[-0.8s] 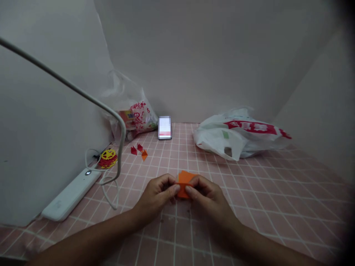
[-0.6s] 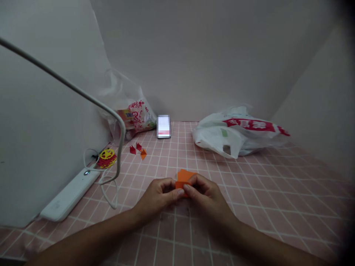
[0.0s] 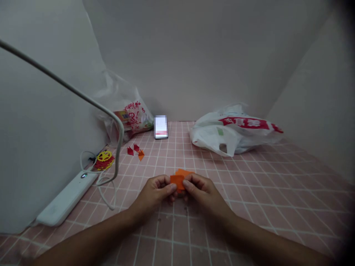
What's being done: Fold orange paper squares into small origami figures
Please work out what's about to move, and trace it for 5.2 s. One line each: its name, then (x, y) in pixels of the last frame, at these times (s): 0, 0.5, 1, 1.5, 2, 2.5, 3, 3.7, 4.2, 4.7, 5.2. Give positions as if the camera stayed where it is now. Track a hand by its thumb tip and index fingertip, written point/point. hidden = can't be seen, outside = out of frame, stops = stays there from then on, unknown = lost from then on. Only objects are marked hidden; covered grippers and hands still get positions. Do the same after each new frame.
left hand: (179, 184)/(172, 191) (174, 178)/(171, 185) (179, 183)/(173, 185) (180, 185)/(173, 188) (180, 186)/(172, 189) (180, 187)/(174, 190) (180, 187)/(176, 187) (177, 185)/(173, 189) (178, 184)/(176, 185) (174, 184)/(171, 183) (174, 184)/(171, 184)
right hand: (181, 179)/(184, 189) (179, 185)/(179, 190) stops

